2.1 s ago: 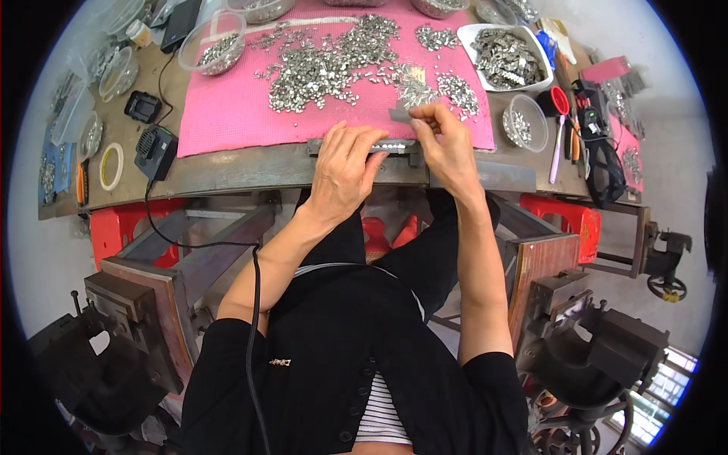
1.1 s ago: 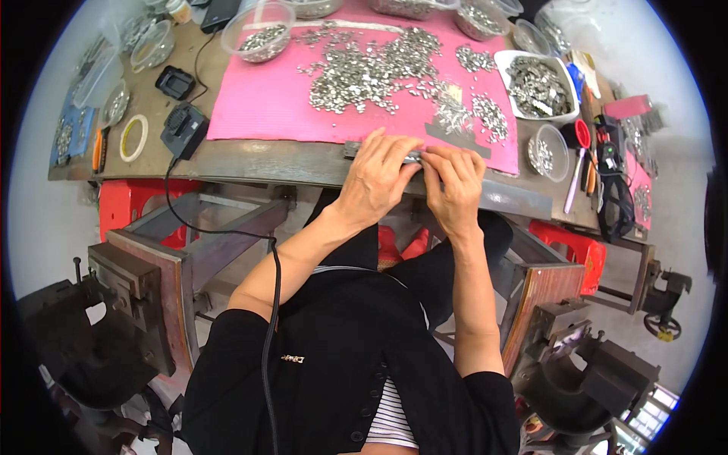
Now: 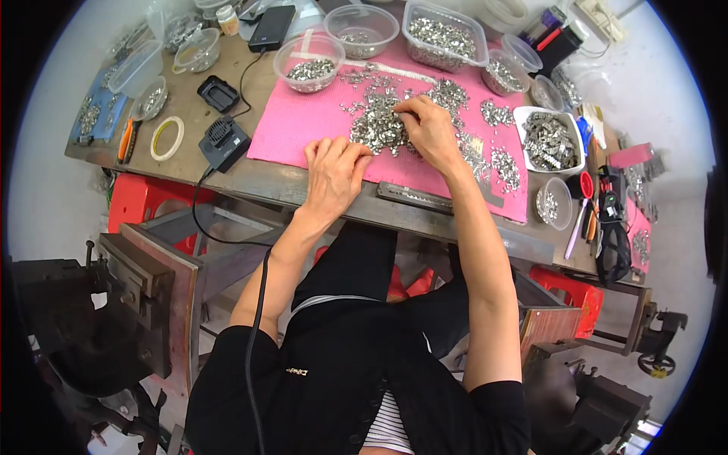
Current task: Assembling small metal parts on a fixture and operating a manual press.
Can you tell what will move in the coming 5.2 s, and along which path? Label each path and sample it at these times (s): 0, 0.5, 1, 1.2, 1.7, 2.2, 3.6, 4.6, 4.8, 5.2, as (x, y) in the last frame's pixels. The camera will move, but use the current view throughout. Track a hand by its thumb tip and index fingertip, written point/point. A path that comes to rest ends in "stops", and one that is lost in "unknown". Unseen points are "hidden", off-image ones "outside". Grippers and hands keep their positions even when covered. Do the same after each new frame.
left hand: (366, 158)/(365, 153) (364, 154)/(364, 149) (375, 98)/(382, 91) (374, 91)/(378, 87) (404, 158)/(409, 153) (387, 158)/(389, 151) (400, 182)/(401, 176) (408, 166)/(411, 156) (410, 160)/(412, 154) (395, 154)/(392, 150)
right hand: (401, 115)/(397, 107) (396, 120)/(393, 114) (394, 99)/(393, 94) (397, 93)/(398, 88) (430, 167)/(428, 160) (431, 168)/(431, 162) (431, 173)/(432, 167) (434, 176)/(437, 173) (429, 190)/(434, 185) (422, 197)/(426, 193)

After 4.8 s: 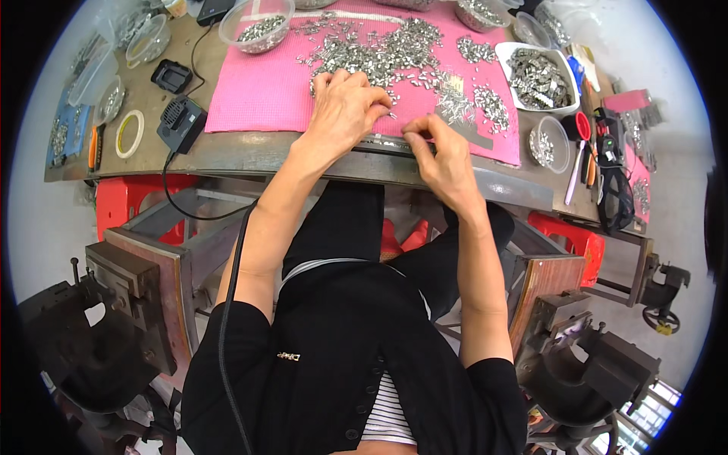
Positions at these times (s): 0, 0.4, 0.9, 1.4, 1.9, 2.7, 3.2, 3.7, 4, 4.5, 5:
left hand: (383, 107)/(385, 100) (365, 102)/(361, 99) (356, 114)/(358, 110) (366, 120)/(366, 115) (394, 141)/(393, 134) (353, 101)/(355, 89) (304, 62)/(303, 56) (357, 99)/(360, 96) (367, 110)/(371, 107) (367, 110)/(366, 106) (403, 142)/(404, 137)
right hand: (408, 137)/(413, 131) (400, 145)/(404, 141) (393, 111)/(402, 109) (414, 145)/(419, 141) (424, 140)/(426, 131) (366, 50)/(369, 45) (379, 53)/(380, 46) (418, 123)/(423, 118) (416, 123)/(419, 117) (422, 146)/(425, 141) (452, 140)/(450, 132)

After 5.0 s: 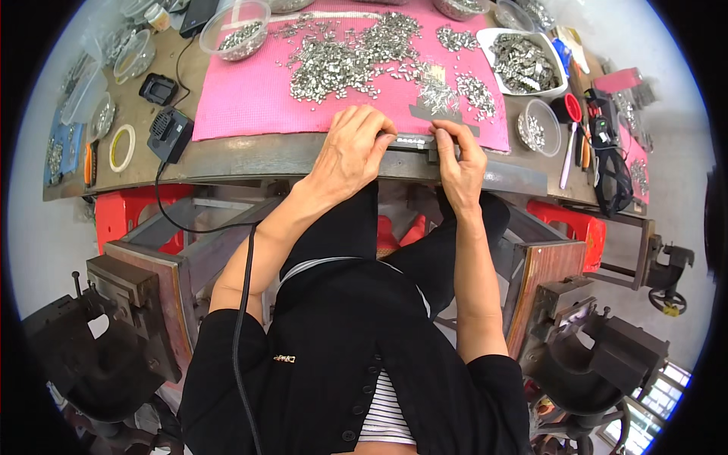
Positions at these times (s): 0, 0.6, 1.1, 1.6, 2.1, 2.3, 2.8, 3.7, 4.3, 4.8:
hinged steel assembly fixture: (387, 142) (387, 142) (387, 142) (395, 138) (547, 265) (563, 303) (557, 307) (570, 315) stops
silver metal link band: (402, 139) (402, 139) (402, 139) (424, 142) (571, 287) (576, 315) (565, 315) (575, 318) stops
left hand: (386, 137)/(387, 131) (388, 136)/(385, 129) (388, 141)/(387, 134) (344, 143)/(339, 115) (534, 234)/(551, 218) (568, 269)/(581, 267) (572, 300)/(578, 293) (538, 331)/(573, 307) unknown
right hand: (437, 131)/(435, 123) (440, 131)/(437, 124) (438, 129)/(436, 123) (425, 167)/(433, 131) (533, 299)/(555, 295) (542, 326)/(554, 334) (542, 334)/(551, 344) outside outside outside

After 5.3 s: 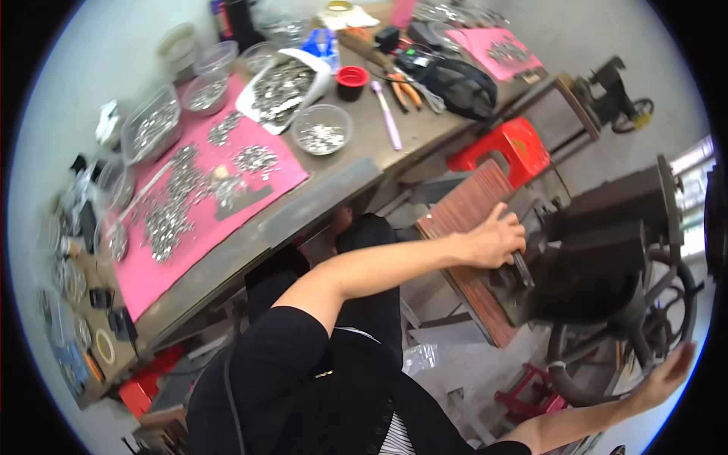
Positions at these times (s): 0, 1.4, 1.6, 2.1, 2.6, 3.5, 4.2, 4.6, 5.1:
hinged steel assembly fixture: (518, 259) (223, 245) (214, 252) stops
silver metal link band: hidden (228, 236) (222, 243) (223, 243) (243, 132) hidden hidden hidden hidden
left hand: (504, 261)/(513, 249) (213, 268)/(201, 255) (174, 306)/(169, 289) (209, 272)/(195, 261) (190, 249)/(187, 246) (200, 252)/(196, 249) (178, 248)/(176, 246) (184, 245)/(180, 244) (184, 248)/(183, 244)
right hand: (663, 331)/(678, 320) (250, 237)/(237, 209) (248, 240)/(237, 217) (243, 227)/(236, 220) (258, 127)/(254, 120) (207, 214)/(205, 211) (205, 215)/(203, 212) (216, 251)/(212, 246) (204, 228)/(202, 224)

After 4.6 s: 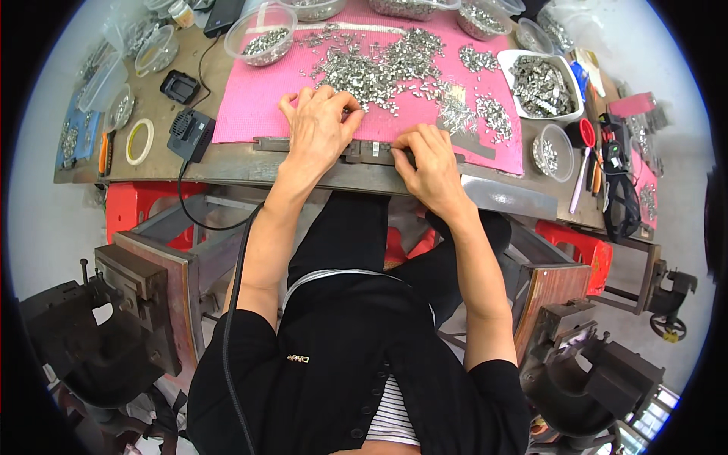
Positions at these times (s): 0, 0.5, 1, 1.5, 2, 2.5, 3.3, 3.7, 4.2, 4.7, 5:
left hand: (357, 113)/(352, 108) (354, 116)/(357, 111) (361, 117)/(359, 112) (361, 119)/(356, 114) (395, 154)/(393, 146) (390, 153)/(393, 144) (390, 151)/(391, 145) (394, 153)/(394, 146) (391, 153)/(392, 145) stops
right hand: (396, 152)/(401, 145) (398, 119)/(400, 115) (396, 115)/(401, 111) (398, 151)/(401, 145) (399, 107)/(401, 105) (410, 153)/(414, 148) (410, 118)/(399, 104) (404, 109)/(400, 103) (394, 105)/(398, 103) (414, 151)/(419, 145) (414, 157)/(417, 151)

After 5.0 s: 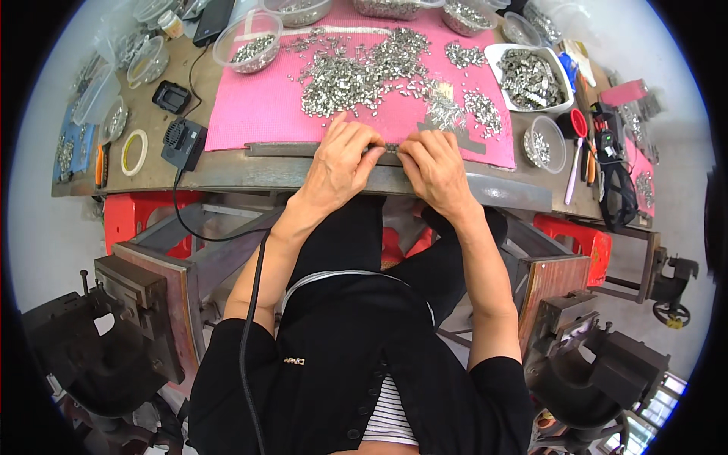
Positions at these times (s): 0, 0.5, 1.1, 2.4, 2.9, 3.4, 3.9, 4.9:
left hand: (377, 149)/(376, 143) (380, 152)/(378, 144) (371, 143)/(370, 136) (456, 144)/(472, 129) (465, 129)/(462, 124) (437, 115)/(434, 113) (397, 122)/(399, 118) (397, 154)/(399, 145)
right hand: (403, 156)/(406, 149) (388, 98)/(390, 96) (410, 153)/(412, 147) (473, 156)/(471, 137) (479, 138)/(482, 134) (472, 134)/(477, 133) (471, 133)/(474, 130) (416, 157)/(417, 149)

